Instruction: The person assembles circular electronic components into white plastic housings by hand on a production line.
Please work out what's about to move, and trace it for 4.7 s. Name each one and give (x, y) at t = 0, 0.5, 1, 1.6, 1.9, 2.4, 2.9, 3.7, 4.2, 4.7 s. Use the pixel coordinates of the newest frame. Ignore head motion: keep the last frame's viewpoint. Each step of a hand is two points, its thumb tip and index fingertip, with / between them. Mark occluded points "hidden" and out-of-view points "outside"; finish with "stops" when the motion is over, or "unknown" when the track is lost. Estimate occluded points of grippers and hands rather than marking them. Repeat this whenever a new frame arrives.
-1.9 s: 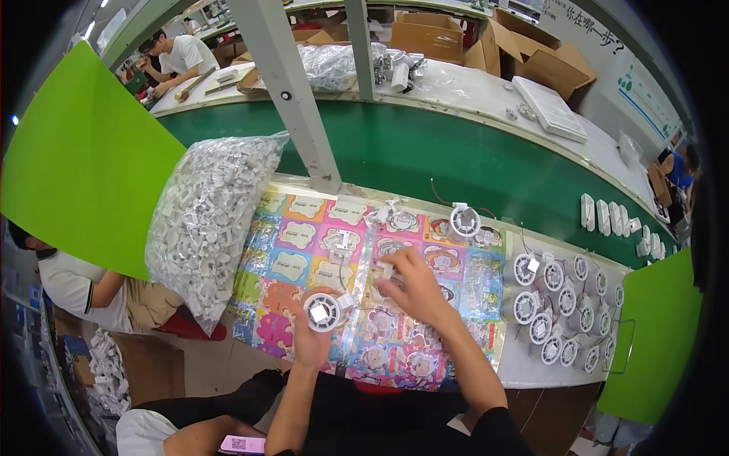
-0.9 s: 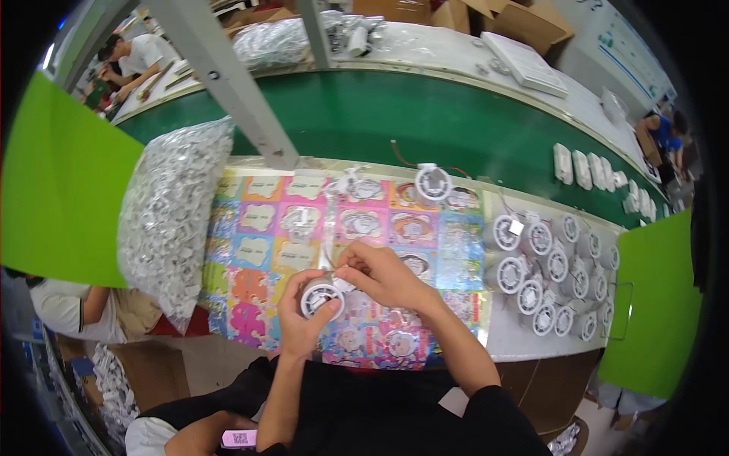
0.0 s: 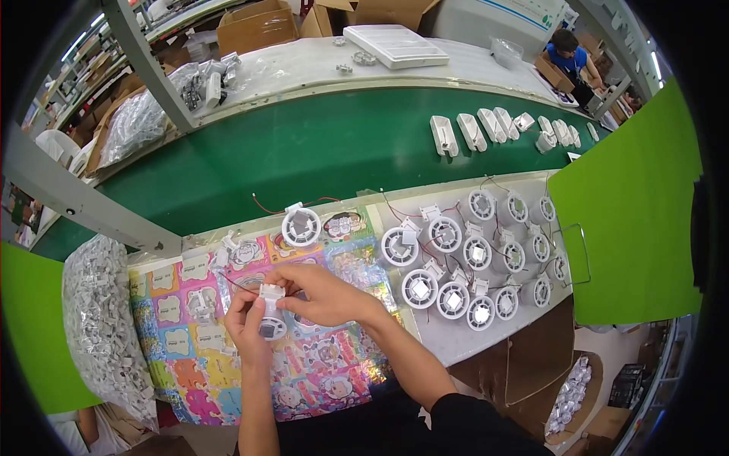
round white wired component: (271, 325) (297, 323) (351, 302) (364, 294) stops
round white wired component: (301, 227) (301, 227) (298, 228) (200, 383) (222, 375) (241, 371) (246, 373) (250, 378) (262, 356) (273, 332)
small white plastic clip: (272, 293) (294, 292) (312, 290) (334, 287) stops
small white plastic clip: hidden hidden hidden hidden (244, 316) (246, 341) (246, 343) (246, 349) (256, 326) (263, 306)
left hand: (257, 298)/(256, 296) (268, 296)/(281, 294) (318, 234)/(299, 206) (218, 380)/(191, 365) (248, 373)/(211, 359) (259, 366)/(227, 352) (260, 366)/(231, 355) (240, 356)/(239, 353) (241, 331)/(246, 322) (319, 188)/(329, 166)
right hand: (279, 306)/(268, 283) (305, 299)/(294, 280) (354, 263)/(343, 254) (244, 357)/(233, 337) (247, 332)/(240, 313) (249, 346)/(239, 335) (251, 345)/(243, 332) (252, 358)/(241, 342) (254, 319)/(249, 311) (256, 291)/(261, 292)

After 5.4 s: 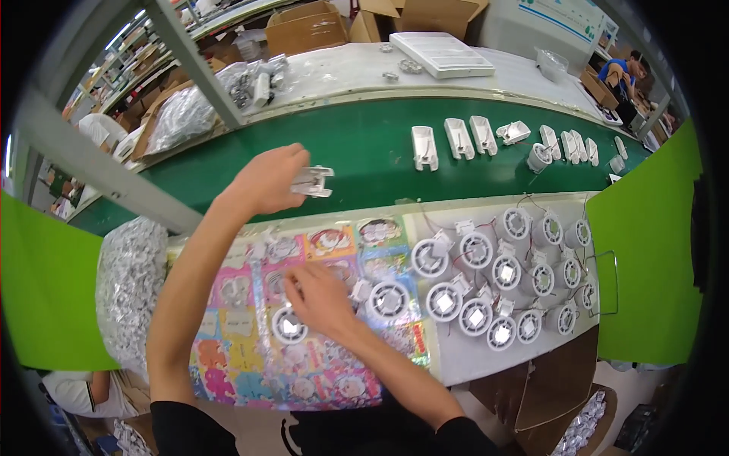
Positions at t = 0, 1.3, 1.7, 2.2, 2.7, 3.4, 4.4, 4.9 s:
round white wired component: (290, 325) (270, 385) (278, 394) (277, 384) (235, 250) (171, 245) stops
white oblong plastic housing: (305, 181) (248, 373) (255, 386) (246, 376) (212, 222) (165, 224) stops
white oblong plastic housing: (425, 147) (425, 147) (425, 147) (425, 147) (425, 147) (425, 147) (318, 166) (246, 330)
white oblong plastic housing: (459, 138) (459, 138) (459, 138) (459, 138) (459, 138) (459, 138) (345, 152) (263, 298)
white oblong plastic housing: (483, 135) (483, 135) (483, 135) (483, 135) (483, 135) (416, 136) (378, 153) (282, 280)
small white plastic clip: hidden (311, 363) (316, 362) (307, 343) hidden hidden hidden hidden
left hand: (293, 195)/(297, 168) (294, 377)/(313, 340) (309, 375)/(322, 341) (304, 354)/(308, 327) (268, 317)/(263, 310) (280, 318)/(277, 313) (282, 316)/(279, 311) (266, 334)/(255, 324)
right hand: (282, 285)/(287, 284) (347, 383)/(309, 367) (352, 378)/(319, 366) (329, 364)/(310, 354) (305, 235)/(312, 200) (396, 124)/(415, 126) (348, 150)/(361, 142) (286, 312)/(284, 297)

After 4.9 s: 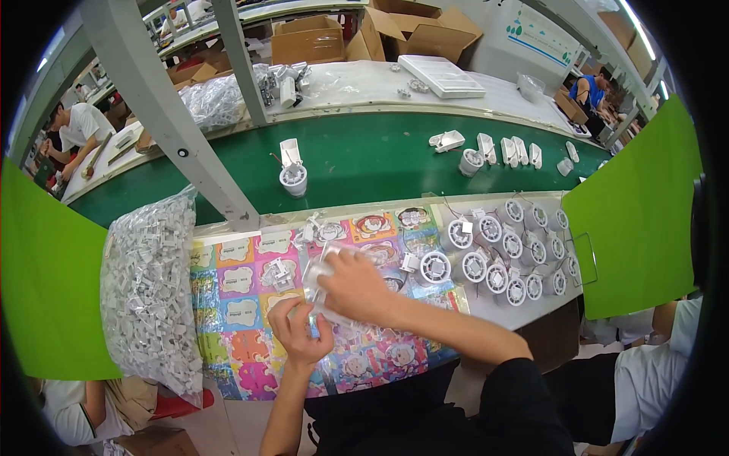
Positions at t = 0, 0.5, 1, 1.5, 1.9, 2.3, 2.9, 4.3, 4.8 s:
round white wired component: (434, 268) (432, 267) (407, 332) (407, 339) (408, 341) (408, 339) (389, 229) (278, 158) (278, 158)
white oblong plastic housing: (322, 299) (345, 331) (353, 339) (363, 350) (369, 352) (371, 344) (338, 205) (264, 147) (264, 147)
white oblong plastic housing: (320, 275) (330, 296) stops
white oblong plastic housing: (339, 256) (346, 274) stops
white oblong plastic housing: (486, 147) (486, 147) (486, 147) (486, 147) (486, 147) (486, 147) (486, 147) (421, 148) (412, 151)
white oblong plastic housing: (508, 152) (508, 152) (508, 152) (508, 152) (508, 152) (508, 152) (508, 152) (440, 146) (430, 146)
small white plastic clip: (410, 262) (408, 264) (386, 336) (381, 342) (383, 343) (383, 337) (359, 217) hidden hidden
left hand: (314, 315)/(308, 303) (343, 346)/(341, 333) (346, 351)/(344, 327) (362, 365)/(366, 326) (373, 363)/(373, 325) (383, 351)/(376, 328) (305, 331)/(295, 321) (317, 339)/(313, 334) (317, 338)/(314, 333)
right hand: (330, 294)/(327, 279) (406, 287)/(408, 254) (407, 348)/(393, 325) (409, 346)/(384, 341) (409, 350)/(390, 340) (407, 348)/(389, 338) (370, 246)/(370, 219) (410, 138)/(434, 132) (389, 139)/(413, 142)

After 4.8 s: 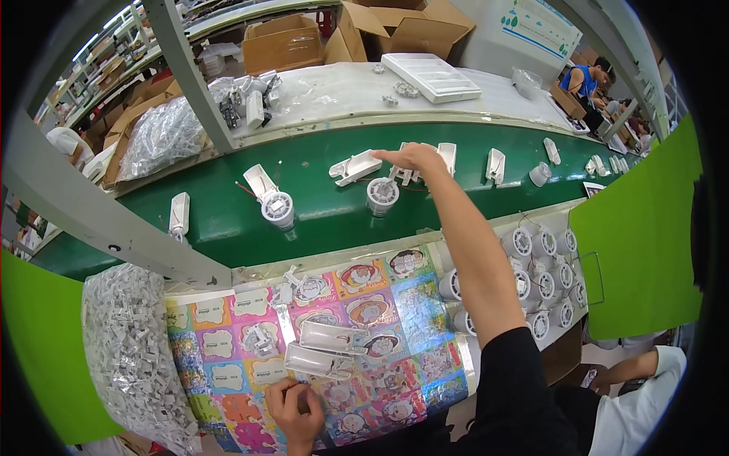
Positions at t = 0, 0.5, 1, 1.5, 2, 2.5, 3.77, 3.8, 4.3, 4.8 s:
round white wired component: (383, 195) (383, 195) (383, 195) (383, 195) (383, 195) (383, 195) (272, 233) (258, 254) (261, 430) (270, 426)
white oblong plastic housing: (355, 168) (357, 168) (354, 163) (366, 161) (352, 163) (366, 167) (346, 306) stops
white oblong plastic housing: (402, 168) (394, 168) (390, 168) (390, 168) (373, 163) (391, 162) (372, 294) stops
white oblong plastic housing: (424, 165) (417, 165) (410, 163) (410, 163) (393, 163) (411, 161) (394, 277) stops
white oblong plastic housing: (447, 158) (447, 158) (447, 158) (447, 158) (414, 161) (434, 161) (415, 264) stops
left hand: (310, 392)/(305, 388) (308, 392)/(305, 388) (308, 391)/(304, 387) (309, 392)/(304, 389) (309, 388)/(306, 384) (309, 386)/(305, 383) (310, 383)/(304, 377) (307, 387)/(297, 378) (295, 402)/(254, 391) (296, 399)/(261, 390)
right hand: (375, 157)/(403, 155) (377, 161)/(402, 155) (380, 149)/(381, 141) (369, 146)/(373, 134) (355, 167)/(381, 154) (378, 168)/(392, 163) (289, 236)/(290, 200) (280, 252)/(278, 213) (282, 364)/(274, 342) (273, 347)/(269, 335)

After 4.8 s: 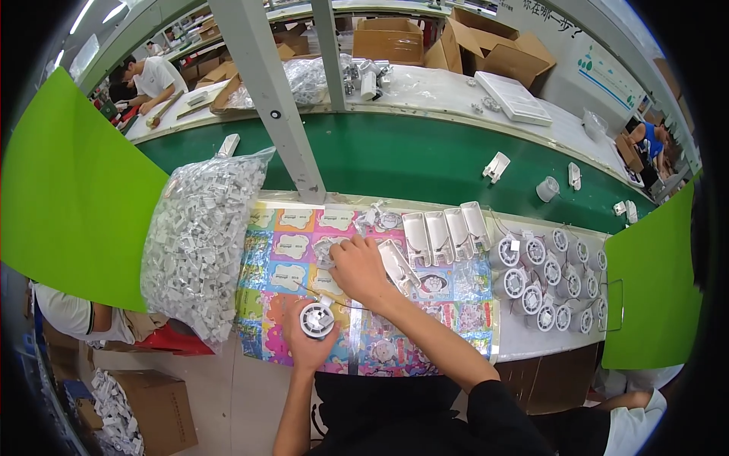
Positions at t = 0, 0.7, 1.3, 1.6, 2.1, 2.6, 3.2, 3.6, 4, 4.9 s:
round white wired component: (317, 320) (310, 331) (372, 340) (382, 346) (411, 352) (416, 347) (400, 350) (447, 325) (451, 318) (432, 314)
white oblong plastic housing: (373, 282) (373, 282) (373, 282) (373, 282) (373, 282) (373, 282) (373, 282) (373, 282) (369, 288) (384, 318)
small white plastic clip: hidden hidden (437, 319) (403, 342) (417, 344) (418, 341) (395, 337) (421, 325) (427, 312) (397, 317)
left hand: (336, 323)/(310, 303) (331, 344)/(313, 316) (376, 357)/(370, 324) (381, 364)/(380, 329) (401, 369)/(405, 338) (408, 343)/(408, 335) (380, 338)/(380, 337) (362, 326)/(374, 292) (363, 303)/(370, 291) (382, 334)/(395, 298)
right hand: (336, 268)/(337, 257) (414, 309)/(414, 304) (430, 330)/(437, 305) (404, 355)/(400, 328) (419, 351)/(416, 331) (416, 350)/(417, 327) (402, 346)/(406, 330) (410, 339)/(427, 313) (428, 334)/(446, 298) (424, 336)/(417, 298)

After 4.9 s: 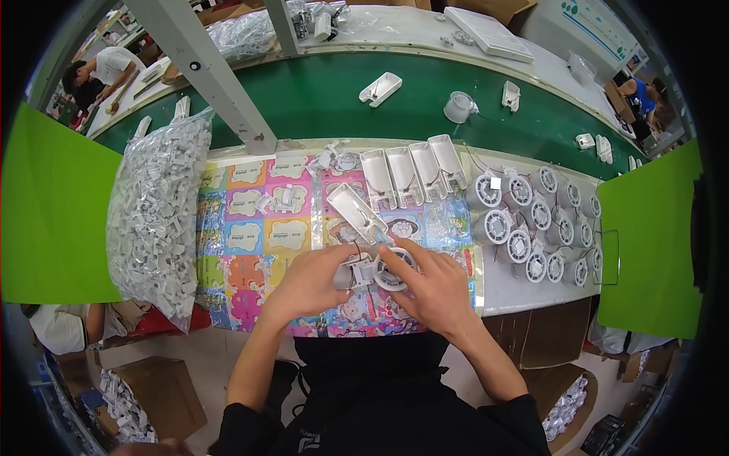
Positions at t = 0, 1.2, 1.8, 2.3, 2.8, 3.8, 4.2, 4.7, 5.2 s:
round white wired component: (393, 269) (333, 124) (267, 102) (267, 102) (267, 102) hidden hidden hidden hidden
round white wired component: (496, 226) (496, 226) (496, 226) (496, 226) (496, 226) (442, 289) (433, 296) (426, 295) (426, 294)
white oblong plastic housing: (345, 274) (294, 98) (250, 83) (250, 83) (250, 83) (250, 83) (250, 83) hidden hidden
white oblong plastic housing: (380, 89) (380, 89) (380, 89) (342, 103) (314, 253) (364, 277) (374, 294) (379, 299) (381, 290)
small white plastic clip: (362, 271) (319, 117) hidden hidden hidden hidden hidden hidden hidden
left hand: (350, 291)/(361, 249) (291, 261)/(286, 253) (302, 262)/(301, 258) (303, 257)/(300, 254) (312, 276)/(313, 244) (359, 290)/(369, 250) (373, 314)/(383, 271) (380, 320)/(391, 276) (396, 303)/(394, 276)
right hand: (396, 290)/(382, 248) (320, 146)/(349, 113) (298, 86)/(320, 83) (347, 116)/(352, 116) (343, 272)/(339, 261) (443, 303)/(427, 279) (418, 314)/(410, 294) (421, 312)/(398, 299) (417, 305)/(400, 294)

